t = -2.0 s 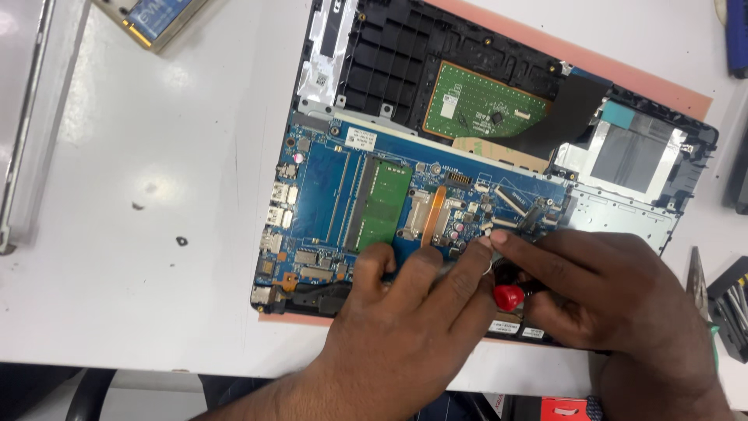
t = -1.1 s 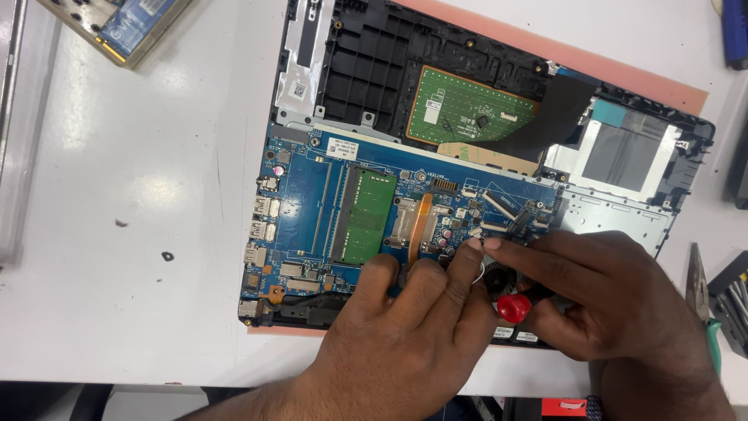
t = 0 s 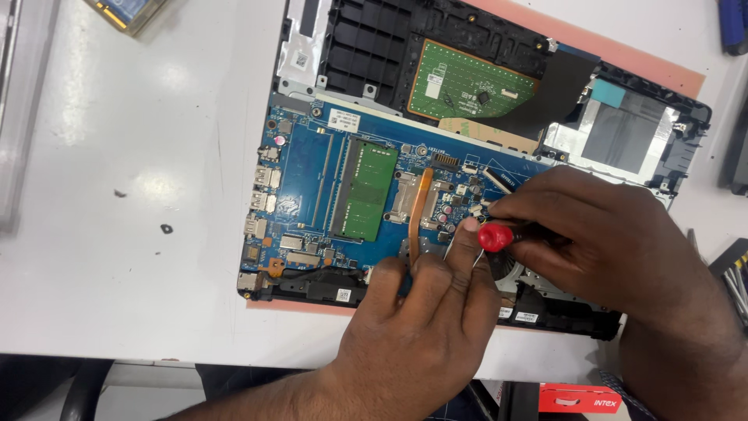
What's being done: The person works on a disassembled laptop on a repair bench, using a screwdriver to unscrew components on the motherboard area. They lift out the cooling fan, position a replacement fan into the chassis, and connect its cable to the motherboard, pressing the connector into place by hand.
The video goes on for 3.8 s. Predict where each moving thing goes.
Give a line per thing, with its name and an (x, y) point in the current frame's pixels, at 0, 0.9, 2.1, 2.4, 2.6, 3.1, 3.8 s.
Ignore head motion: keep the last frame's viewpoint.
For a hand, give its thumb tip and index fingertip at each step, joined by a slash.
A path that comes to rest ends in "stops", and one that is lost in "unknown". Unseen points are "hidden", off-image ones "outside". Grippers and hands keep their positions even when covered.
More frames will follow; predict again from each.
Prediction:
red-capped black screwdriver: (518, 235) (506, 227) (520, 200) (529, 199) (535, 202) (553, 200) (524, 221)
thin white and black cable with connector: (477, 257) (483, 250) (469, 232) (473, 231) (477, 230) (475, 232) hidden
left hand: (487, 296)/(469, 269) (485, 290)/(475, 276) (478, 299)/(482, 258) (485, 303)/(484, 268) (485, 306)/(484, 278) (487, 301)/(484, 272) (467, 250)/(451, 234)
right hand: (509, 251)/(501, 208) (502, 244)/(501, 210) (502, 224)/(513, 194) (512, 227)/(525, 197) (518, 228)/(530, 197) (529, 220)/(535, 193) (501, 230)/(507, 203)

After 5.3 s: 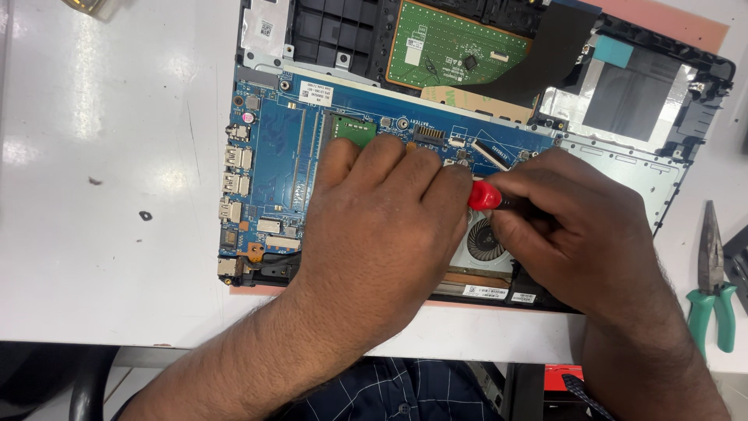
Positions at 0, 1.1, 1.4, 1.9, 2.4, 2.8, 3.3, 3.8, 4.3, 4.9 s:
red-capped black screwdriver: (512, 203) (518, 187) (520, 184) (626, 197) (557, 196) (506, 222) (558, 224) (554, 185) (530, 196) (526, 212)
thin white and black cable with connector: hidden hidden hidden (464, 219) (470, 206) (473, 225) (470, 188) (471, 183) (458, 186) (450, 187)
left hand: (470, 207)/(453, 187) (461, 197)/(450, 185) (458, 194)/(455, 178) (387, 250)/(388, 207) (434, 266)/(443, 216) (450, 267)/(446, 228) (434, 335)/(438, 289) (484, 278)/(454, 198) (479, 259)/(468, 199) (474, 256)/(460, 197)
right hand: (498, 217)/(492, 182) (495, 192)/(495, 165) (491, 189)/(496, 165) (562, 196)/(572, 156) (494, 222)/(521, 171) (475, 263)/(479, 196) (511, 223)/(523, 199) (511, 186)/(535, 171) (501, 204)/(518, 191) (519, 224)/(518, 195)

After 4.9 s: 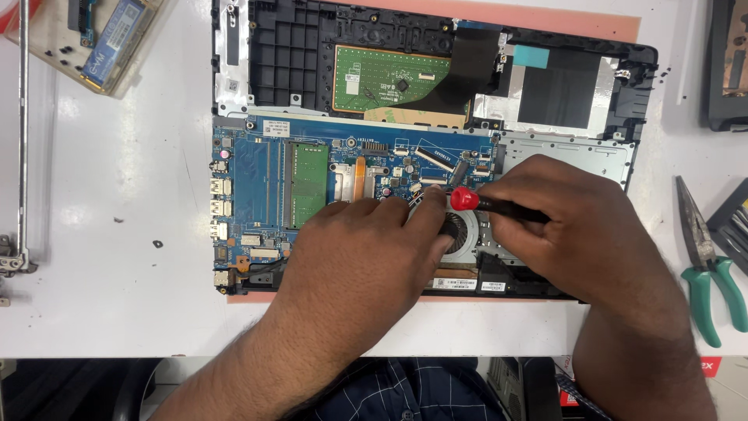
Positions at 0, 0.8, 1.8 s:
red-capped black screwdriver: (498, 207) (543, 193) (537, 186)
thin white and black cable with connector: (421, 193) (440, 196) (445, 193)
left hand: (446, 251)/(427, 199) (476, 265)/(461, 204) (479, 271)/(466, 206)
right hand: (493, 220)/(488, 192) (523, 215)/(528, 195) (505, 205)/(513, 177)

